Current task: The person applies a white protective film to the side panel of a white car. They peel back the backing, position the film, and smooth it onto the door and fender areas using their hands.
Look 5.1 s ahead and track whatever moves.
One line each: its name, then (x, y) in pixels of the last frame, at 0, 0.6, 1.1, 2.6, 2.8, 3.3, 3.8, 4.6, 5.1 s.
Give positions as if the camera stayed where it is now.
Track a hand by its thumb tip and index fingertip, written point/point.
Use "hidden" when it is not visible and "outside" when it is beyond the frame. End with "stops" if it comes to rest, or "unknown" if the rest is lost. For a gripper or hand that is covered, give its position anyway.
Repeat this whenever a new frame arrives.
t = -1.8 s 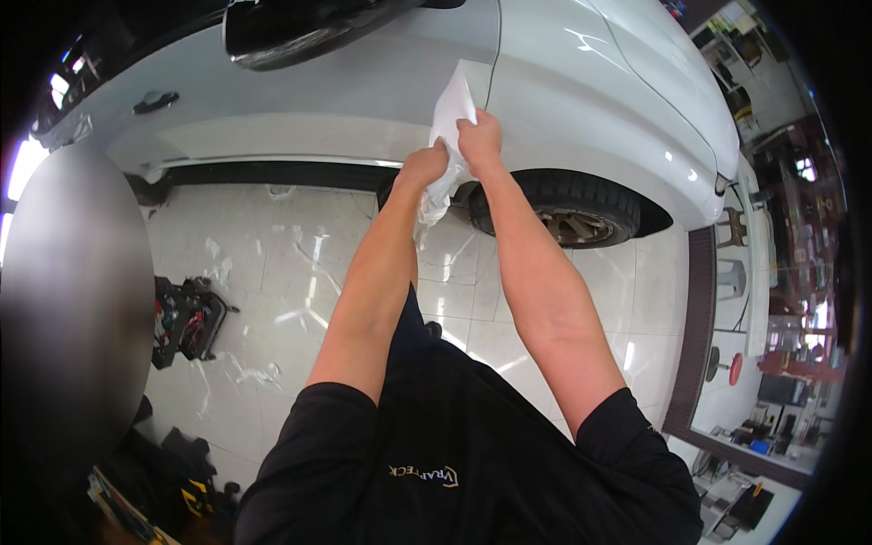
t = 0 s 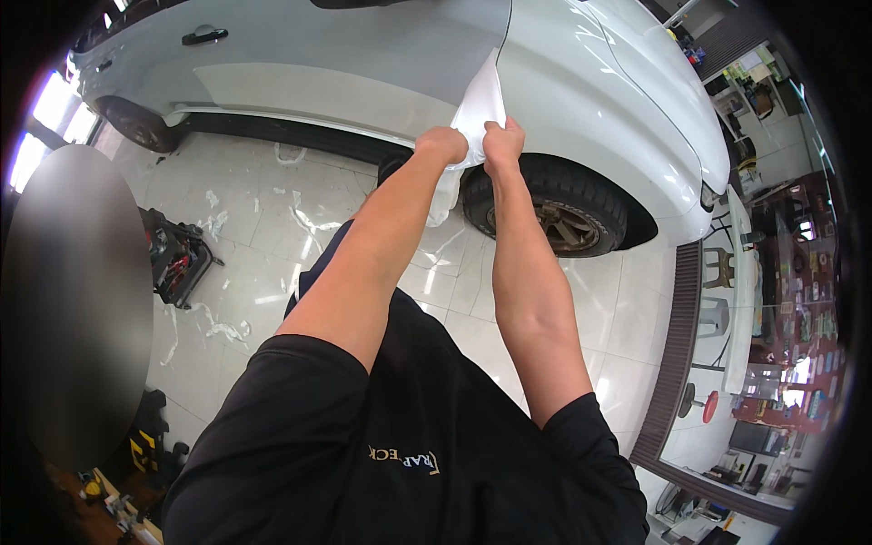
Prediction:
crumpled white vinyl film piece: (470, 134) (476, 133) (478, 136) (489, 137) (485, 136) (488, 129) (491, 132) (496, 136) (486, 148)
left hand: (452, 146)/(452, 144) (454, 146)/(455, 146) (454, 150)/(454, 149) (464, 161)/(468, 158) (464, 161)/(468, 159) (468, 163)/(472, 160) (472, 166)/(475, 161) (489, 107)/(475, 111) (500, 100)/(497, 93)
right hand: (490, 121)/(489, 115) (493, 126)/(492, 119) (493, 130)/(493, 124) (501, 130)/(503, 125) (500, 129)/(502, 123) (504, 129)/(507, 124) (506, 131)/(509, 127) (506, 153)/(503, 153) (491, 170)/(488, 170)

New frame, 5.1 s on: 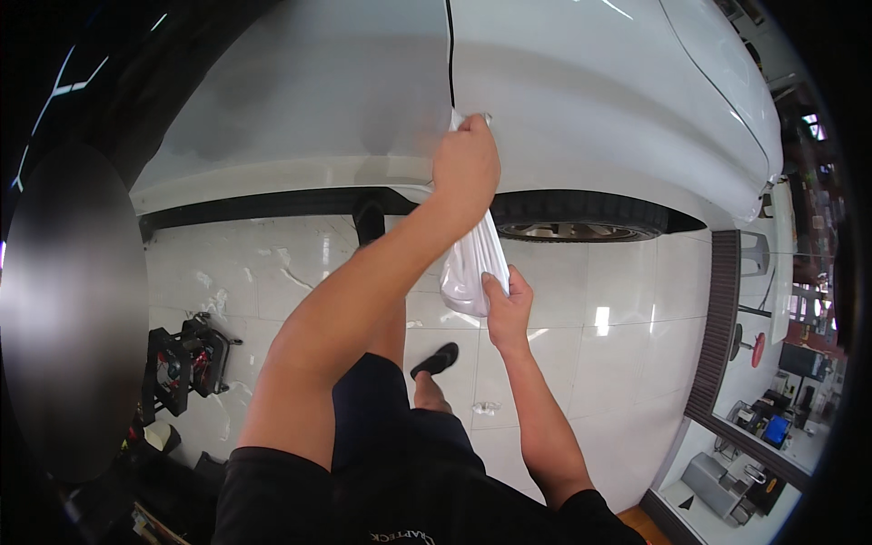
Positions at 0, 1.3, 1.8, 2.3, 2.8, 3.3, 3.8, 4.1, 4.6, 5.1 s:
crumpled white vinyl film piece: (474, 245) (461, 255) (474, 376) (453, 320) (393, 343) (333, 364) (365, 378) (261, 354) (186, 287) (186, 287)
left hand: (477, 148)/(468, 133) (465, 243)/(467, 230) (469, 366)/(465, 355) (436, 337)/(440, 343) (334, 403)/(331, 407) (263, 469)/(269, 476) (257, 454)/(264, 458) (186, 389)/(193, 393) (122, 240)/(137, 239) (110, 202)/(120, 202)
right hand: (489, 275)/(485, 272) (465, 280)/(462, 280) (485, 394)/(488, 394) (493, 346)/(498, 345) (529, 439)/(531, 439) (355, 387)/(360, 376) (376, 386)/(386, 385) (225, 312)/(230, 300) (251, 308)/(253, 310) (189, 256)/(191, 253)

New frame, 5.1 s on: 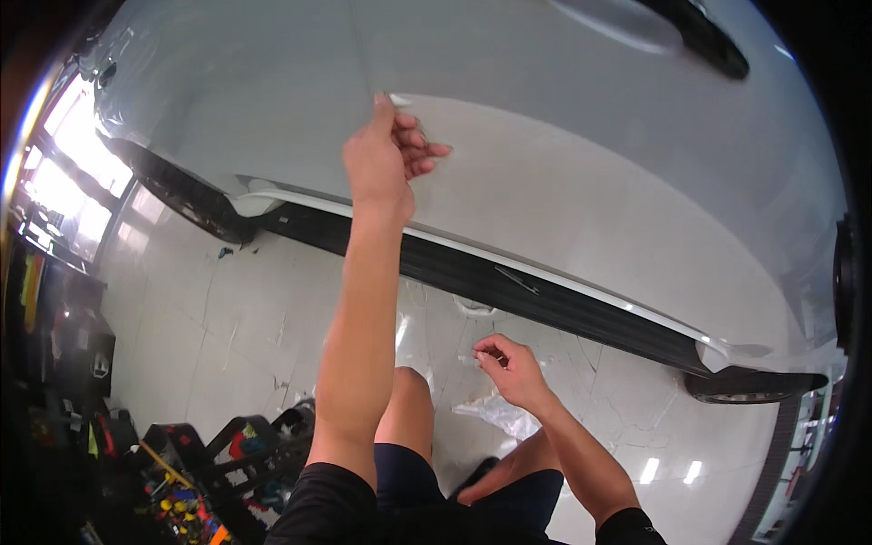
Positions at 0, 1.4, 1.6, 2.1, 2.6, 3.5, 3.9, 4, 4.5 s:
long white vinyl film sheet: (572, 204) (571, 213) (574, 222) (595, 241) (623, 261) (601, 244) (596, 239) (594, 235) (659, 281)
left hand: (381, 99)/(413, 124) (427, 94)/(398, 89) (420, 102)/(398, 101) (413, 108)/(398, 106) (403, 103)/(374, 78) (417, 119)/(405, 119) (428, 150)/(419, 146) (429, 153)/(420, 149) (420, 152)/(411, 151)
right hand: (482, 357)/(480, 351) (492, 379)/(491, 375) (493, 346)/(494, 341) (413, 79)/(433, 108) (421, 87)/(433, 102) (424, 109)/(444, 131) (436, 138)/(452, 158) (436, 143)/(447, 160) (414, 120)/(433, 159)

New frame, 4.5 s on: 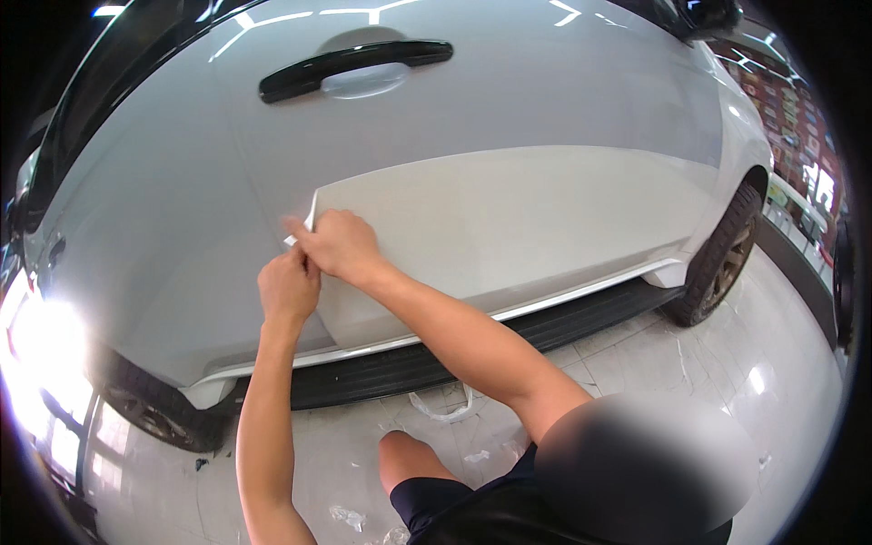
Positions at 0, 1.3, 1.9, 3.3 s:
long white vinyl film sheet: (531, 225) (509, 227) (500, 225) (511, 258)
left hand: (311, 254)/(306, 258) (296, 254)/(304, 274) (293, 256)/(303, 278) (297, 272)/(309, 294)
right hand: (296, 225)/(322, 254) (509, 416)/(510, 429) (539, 376)/(536, 390) (560, 305)/(569, 312)

